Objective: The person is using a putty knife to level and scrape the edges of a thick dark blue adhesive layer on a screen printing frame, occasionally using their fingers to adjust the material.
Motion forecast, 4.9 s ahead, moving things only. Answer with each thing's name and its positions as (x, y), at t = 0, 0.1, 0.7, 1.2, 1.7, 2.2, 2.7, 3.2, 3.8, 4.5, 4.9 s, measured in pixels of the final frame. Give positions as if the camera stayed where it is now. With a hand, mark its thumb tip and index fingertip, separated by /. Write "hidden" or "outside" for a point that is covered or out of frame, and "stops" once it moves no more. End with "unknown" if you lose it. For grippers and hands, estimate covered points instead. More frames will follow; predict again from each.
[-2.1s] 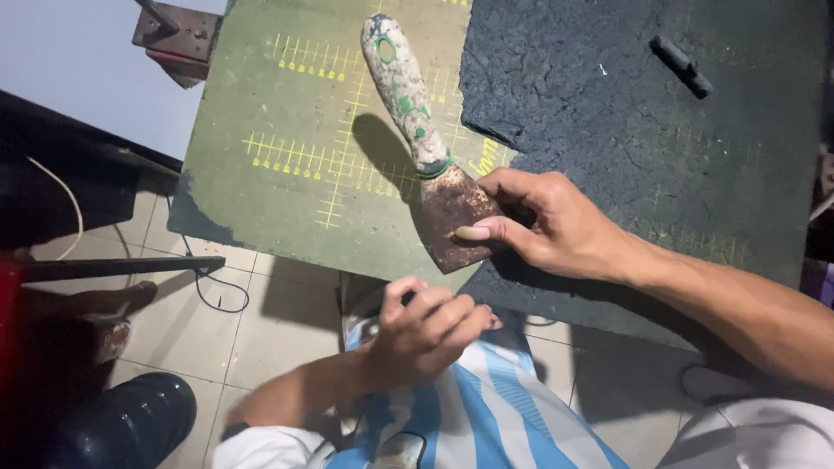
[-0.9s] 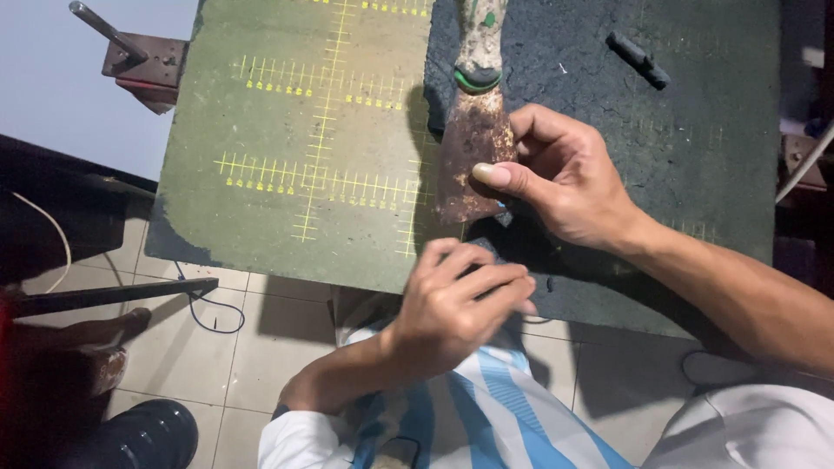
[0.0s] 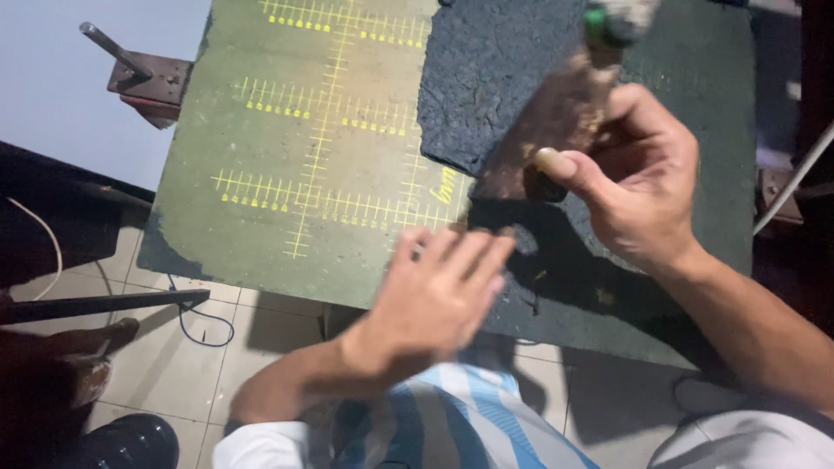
rusty putty knife with white and green handle: (603, 42) (652, 37) (564, 145) (399, 253) (375, 228) (383, 225) (386, 216) (389, 213) (391, 217) (393, 215) (370, 200)
left hand: (505, 285)/(510, 236) (460, 256)/(464, 233) (441, 210)/(472, 114) (393, 179)/(394, 179) (378, 146)/(402, 152) (404, 154)/(402, 152) (400, 149)/(408, 144) (397, 141)/(400, 147) (401, 145)/(408, 143) (408, 136)/(405, 138) (398, 137)/(400, 134)
right hand: (547, 152)/(588, 141) (557, 147)/(607, 140) (509, 187)/(498, 152) (436, 204)/(427, 187) (448, 197)/(429, 170) (445, 190)/(436, 167) (445, 169)/(434, 161) (448, 171)/(434, 159) (447, 176)/(439, 170) (448, 180)/(443, 174) (418, 171)/(432, 159)

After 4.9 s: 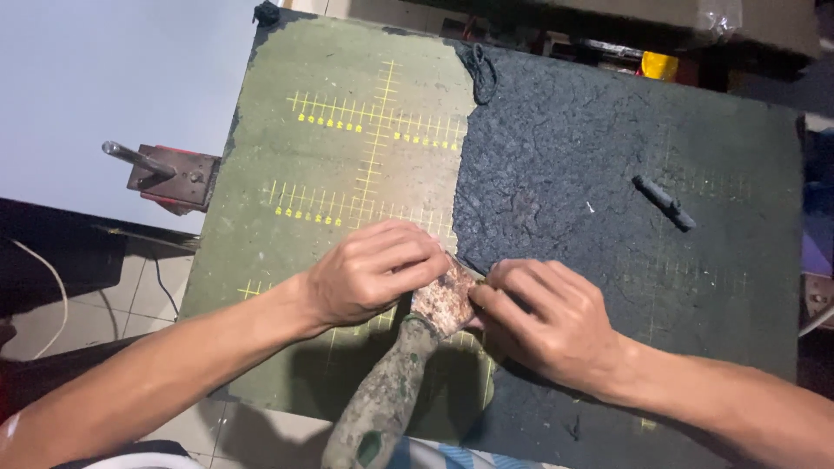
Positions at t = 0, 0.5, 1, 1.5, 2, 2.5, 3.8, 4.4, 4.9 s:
rusty putty knife with white and green handle: (413, 343) (418, 331) (337, 88) (351, 133) (353, 133) (358, 140) (347, 139) (351, 106) (361, 115)
left hand: (441, 273)/(443, 267) (420, 279)/(438, 269) (431, 141)/(420, 151) (404, 129)/(388, 115) (408, 136)/(397, 129) (405, 148)/(396, 139) (409, 134)/(400, 133) (404, 106)/(397, 102) (414, 112)/(408, 108)
right hand: (463, 311)/(477, 295) (470, 309)/(460, 266) (422, 154)/(406, 122) (427, 156)/(409, 139) (429, 167)/(428, 140) (431, 166)/(426, 144) (441, 143)/(424, 112) (437, 131)/(422, 94) (436, 149)/(433, 116)

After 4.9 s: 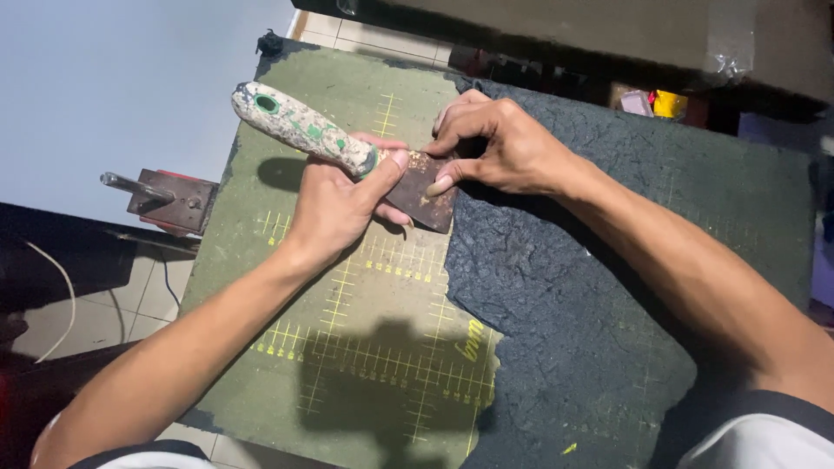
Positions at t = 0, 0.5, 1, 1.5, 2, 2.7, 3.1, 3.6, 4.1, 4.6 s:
rusty putty knife with white and green handle: (356, 156) (356, 163) (354, 167) (338, 192) (342, 221) (350, 238) (345, 233) (345, 242) (348, 245) (347, 255)
left hand: (407, 159)/(403, 151) (405, 161)/(403, 156) (408, 169)/(403, 173) (387, 197)/(379, 190) (387, 225)/(380, 220) (401, 239)/(391, 230) (391, 233)/(385, 227) (392, 241)/(382, 235) (394, 242)/(387, 235) (393, 248)/(383, 244)
right hand: (432, 190)/(430, 156) (435, 182)/(433, 153) (432, 197)/(432, 169) (422, 222)/(418, 192) (422, 254)/(419, 218) (429, 264)/(427, 230) (423, 257)/(417, 219) (425, 260)/(423, 229) (426, 256)/(423, 224) (426, 271)/(420, 235)

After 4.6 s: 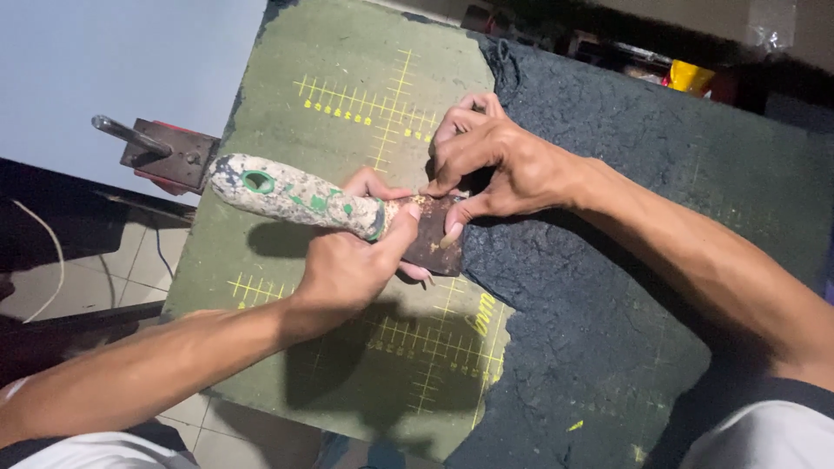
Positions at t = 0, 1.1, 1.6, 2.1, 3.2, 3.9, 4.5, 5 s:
rusty putty knife with white and green handle: (362, 216) (366, 218) (372, 225) (366, 218) (381, 228) (346, 255) (388, 371) (387, 364)
left hand: (413, 210)/(401, 207) (418, 216)/(403, 212) (430, 219)/(414, 214) (412, 210)/(402, 208) (440, 227)/(426, 219) (424, 277)/(437, 200) (432, 298)/(429, 297) (441, 290)/(433, 289)
right hand: (444, 238)/(438, 200) (443, 237)/(434, 201) (451, 240)/(438, 201) (440, 235)/(430, 200) (456, 230)/(447, 212) (464, 227)/(488, 214) (474, 356)/(462, 329) (474, 339)/(462, 311)

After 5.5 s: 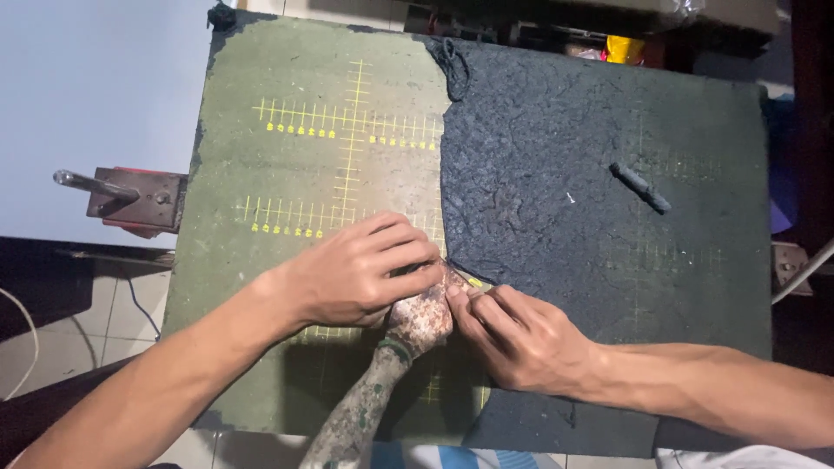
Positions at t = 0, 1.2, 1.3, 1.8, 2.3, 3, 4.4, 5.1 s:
rusty putty knife with white and green handle: (387, 363) (398, 357) (397, 352) (389, 341) (396, 356) (419, 327) (425, 365) (515, 279)
left hand: (417, 270)/(433, 274) (431, 279)/(428, 276) (430, 275)/(431, 271) (433, 267)/(433, 265) (434, 282)/(432, 272) (442, 265)/(438, 261) (439, 286)/(435, 285) (453, 266)/(453, 264)
right hand: (475, 321)/(453, 292) (463, 312)/(457, 298) (467, 315)/(459, 300) (466, 315)/(459, 294) (464, 317)/(464, 314) (485, 294)/(481, 297) (486, 320)/(483, 304) (505, 283)/(504, 279)

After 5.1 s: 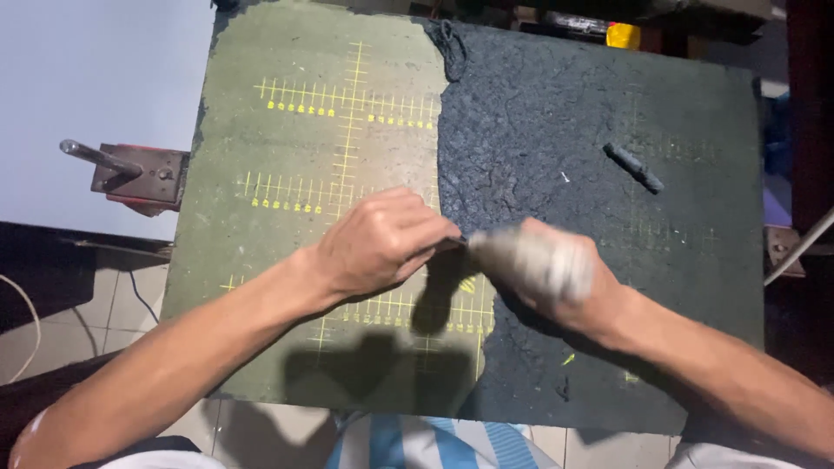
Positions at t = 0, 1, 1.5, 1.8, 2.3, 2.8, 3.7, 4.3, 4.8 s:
rusty putty knife with white and green handle: (508, 253) (526, 375) (518, 380) (521, 372) (531, 369) (530, 371) (526, 366) (534, 373) (521, 367)
left hand: (447, 240)/(448, 238) (474, 292)/(482, 294) (470, 293)/(474, 294) (475, 289)/(476, 289) (479, 287)/(480, 287) (477, 288)/(479, 289) (479, 281)/(480, 281) (481, 285)/(480, 290) (477, 280)/(477, 283)
right hand: (499, 257)/(498, 254) (520, 288)/(517, 290) (514, 287)/(513, 292) (514, 287)/(511, 287) (520, 288)/(510, 282) (519, 289)/(516, 291) (520, 286)/(512, 282) (525, 294)/(517, 288) (520, 291)/(513, 283)

